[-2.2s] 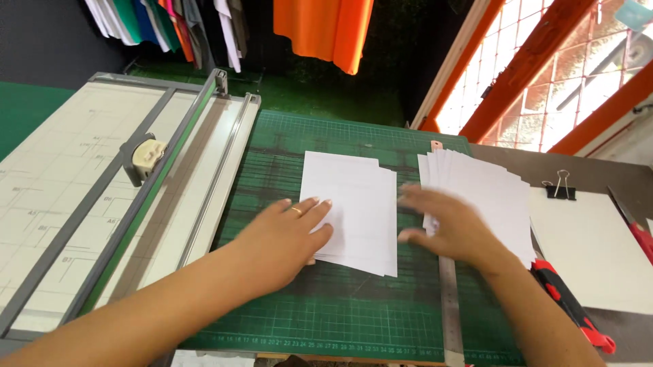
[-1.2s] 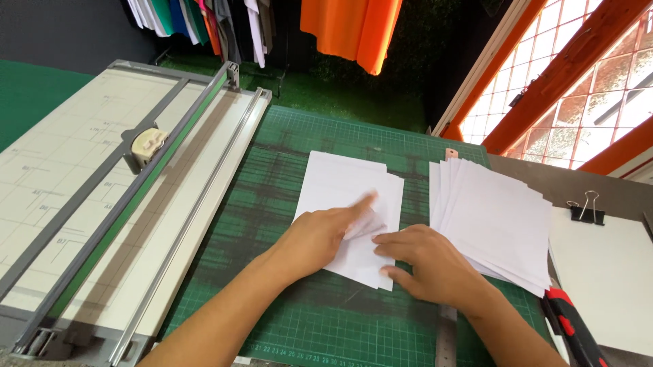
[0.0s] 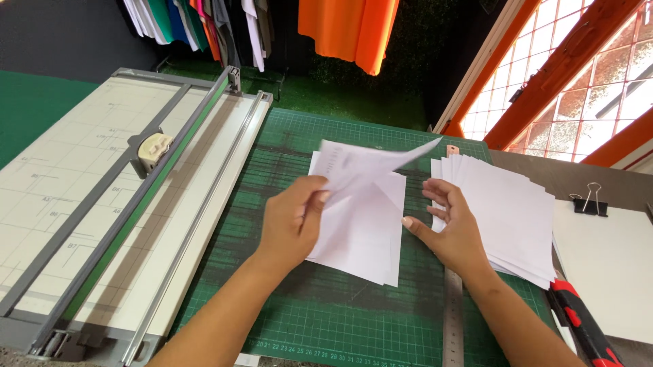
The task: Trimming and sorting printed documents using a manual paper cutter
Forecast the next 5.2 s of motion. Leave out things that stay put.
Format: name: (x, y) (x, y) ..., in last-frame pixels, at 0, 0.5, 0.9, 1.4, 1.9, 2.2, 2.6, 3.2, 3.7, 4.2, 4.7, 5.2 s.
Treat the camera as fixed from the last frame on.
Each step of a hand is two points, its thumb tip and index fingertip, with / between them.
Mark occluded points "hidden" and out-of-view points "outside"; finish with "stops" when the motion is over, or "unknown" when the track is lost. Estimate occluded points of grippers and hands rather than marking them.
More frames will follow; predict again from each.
printed white form sheets: (362, 171) (357, 184) (342, 204) (375, 194) (369, 198) (368, 195) (370, 196) (363, 237) (223, 239) (157, 229) (169, 226) (153, 233)
left hand: (322, 195)/(329, 191) (341, 212)/(379, 216) (353, 262)/(348, 254) (311, 184)/(295, 137) (327, 193)/(312, 160) (327, 189)/(316, 174) (329, 191)/(321, 178) (222, 271)/(245, 221) outside (66, 222)/(88, 195) (82, 248)/(112, 207) (77, 242)/(126, 199)
right hand: (402, 225)/(429, 191) (385, 271)/(378, 257) (388, 253)/(388, 253) (415, 216)/(446, 173) (414, 213)/(418, 192) (420, 209)/(428, 191) (410, 215)/(413, 189) (403, 244)/(396, 218) (258, 247)/(263, 233) (199, 232)/(210, 222) (205, 231)/(215, 224) (104, 149)/(117, 127)

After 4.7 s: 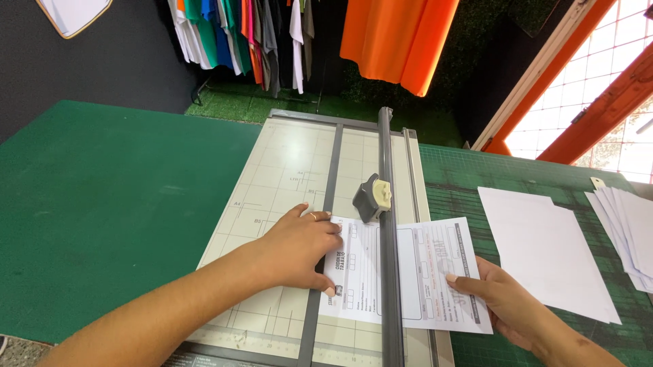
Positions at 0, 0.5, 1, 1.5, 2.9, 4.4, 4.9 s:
printed white form sheets: (406, 272) (394, 280) (386, 277) (387, 276) (404, 277) (387, 289) (382, 280)
paper cutter's grey rail with sliding blade head: (373, 197) (364, 199) (407, 210) (406, 216) (387, 353) (423, 357) (413, 311)
left hand: (332, 296)/(333, 252) (323, 290)/(350, 244) (325, 284)/(353, 249) (324, 282)/(350, 249) (382, 359)/(388, 360) (337, 302)/(343, 264) (338, 301)/(344, 261)
right hand: (448, 277)/(439, 268) (351, 200)/(351, 178) (392, 203)/(406, 198) (392, 210)/(393, 215) (442, 273)/(437, 256) (407, 362)/(420, 356) (404, 322)/(403, 315)

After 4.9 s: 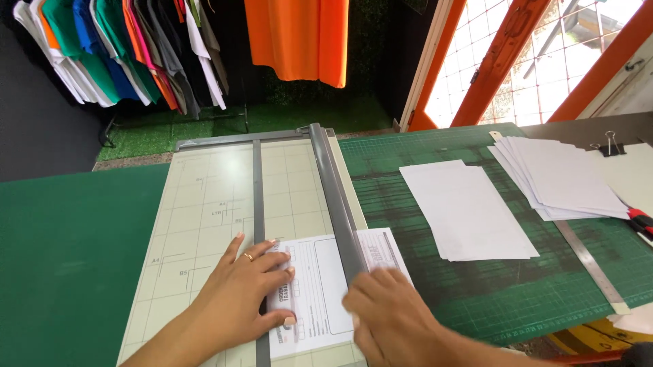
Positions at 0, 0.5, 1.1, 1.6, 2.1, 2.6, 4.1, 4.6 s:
printed white form sheets: (332, 285) (340, 288) (402, 257) (563, 138) (537, 172) stops
printed white form sheets: (464, 209) (464, 209) (464, 209) (464, 209) (472, 209) (476, 198) stops
paper cutter's grey rail with sliding blade head: (367, 306) (344, 197) (305, 192) (311, 214) (305, 195) stops
left hand: (294, 322)/(292, 278) (311, 273)/(310, 239) (319, 209)/(306, 193) (355, 225)/(338, 197) (461, 255)/(456, 222) (513, 255)/(495, 218) (502, 240)/(497, 247) (496, 242)/(500, 238)
right hand: (359, 322)/(356, 316) (373, 190)/(381, 177) (458, 248)/(448, 236) (630, 177)/(622, 158) (545, 227)/(524, 202) (535, 245)/(509, 228) (532, 220)/(522, 220) (527, 241)/(518, 235)

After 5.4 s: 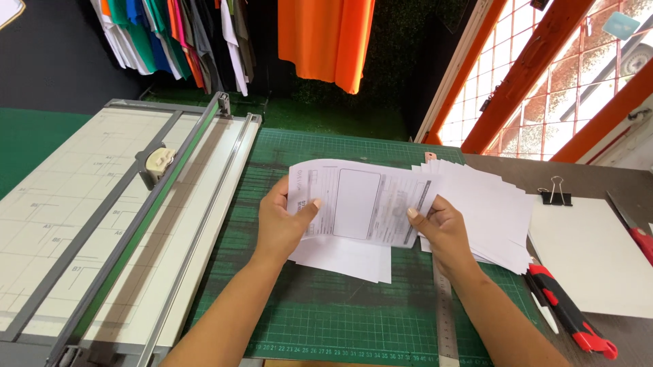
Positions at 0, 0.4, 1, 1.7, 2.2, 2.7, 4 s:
printed white form sheets: (361, 203) (363, 207) (361, 205) (256, 242) (172, 242) (170, 238) (102, 235)
paper cutter's grey rail with sliding blade head: (156, 164) (156, 164) (156, 164) (156, 164) (156, 164) (156, 164) (176, 166)
left hand: (318, 201)/(310, 173) (325, 206)/(313, 192) (324, 211)/(319, 200) outside (59, 224)/(67, 190) (92, 219)/(92, 205) (81, 264)/(122, 223)
right hand: (408, 210)/(411, 196) (407, 213)/(412, 194) (400, 221)/(401, 198) (309, 235)/(305, 230) (234, 238)/(233, 232) (223, 235)/(222, 231) (164, 179)/(179, 159)

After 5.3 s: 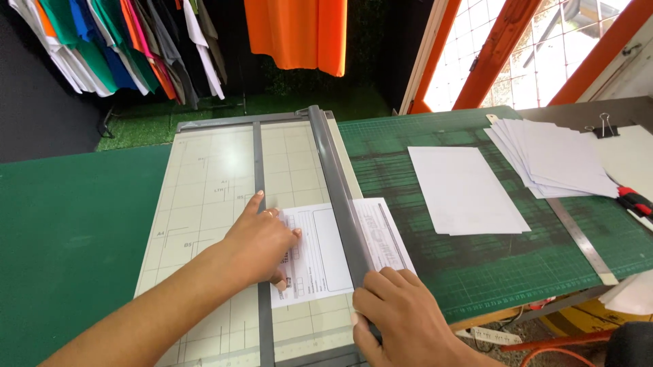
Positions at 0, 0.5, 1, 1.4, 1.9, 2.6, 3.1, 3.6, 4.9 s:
printed white form sheets: (337, 250) (333, 244) (340, 252) (364, 240) (556, 181) (594, 154) (620, 150) stops
printed white form sheets: (465, 189) (465, 189) (465, 189) (465, 189) (465, 189) (465, 189) (476, 188) (471, 186) (508, 204)
paper cutter's grey rail with sliding blade head: (375, 311) (345, 193) (342, 182) (322, 173) (310, 178) (360, 171) stops
left hand: (283, 294)/(297, 238) (284, 294)/(296, 236) (337, 213)/(341, 175) (329, 191)/(322, 178) (306, 198)/(300, 171) (457, 246)/(466, 207) (465, 232)/(470, 200) (477, 238)/(469, 214) (499, 251)/(505, 244)
right hand: (357, 320)/(367, 318) (336, 193)/(338, 203) (388, 208)/(403, 191) (389, 213)/(385, 211) (585, 182)/(579, 174) (554, 187)/(545, 174) (553, 192)/(547, 166) (528, 231)/(508, 213) (532, 311)/(512, 264)

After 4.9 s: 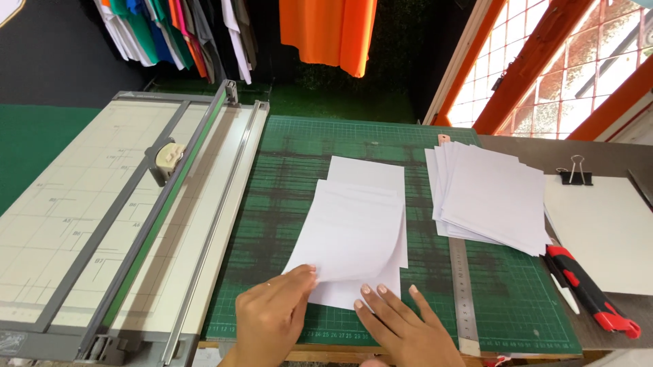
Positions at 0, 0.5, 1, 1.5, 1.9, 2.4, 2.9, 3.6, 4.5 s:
printed white form sheets: (349, 234) (348, 235) (345, 231) (348, 261) (343, 264) (345, 259) (343, 264) (322, 242) (354, 268)
left hand: (306, 283)/(314, 277) (329, 281)/(320, 297) (311, 279)/(341, 272) (340, 329)/(347, 329) (345, 328)/(337, 335) (311, 316)/(351, 292) (340, 315)/(340, 318) (258, 283)/(276, 278) (262, 286)/(248, 253)
right hand: (360, 362)/(358, 304) (379, 322)/(388, 282) (372, 332)/(377, 289) (377, 346)/(377, 343) (395, 334)/(418, 331) (370, 355)/(384, 330) (382, 335)/(393, 314) (376, 313)/(370, 265) (428, 267)/(419, 260)

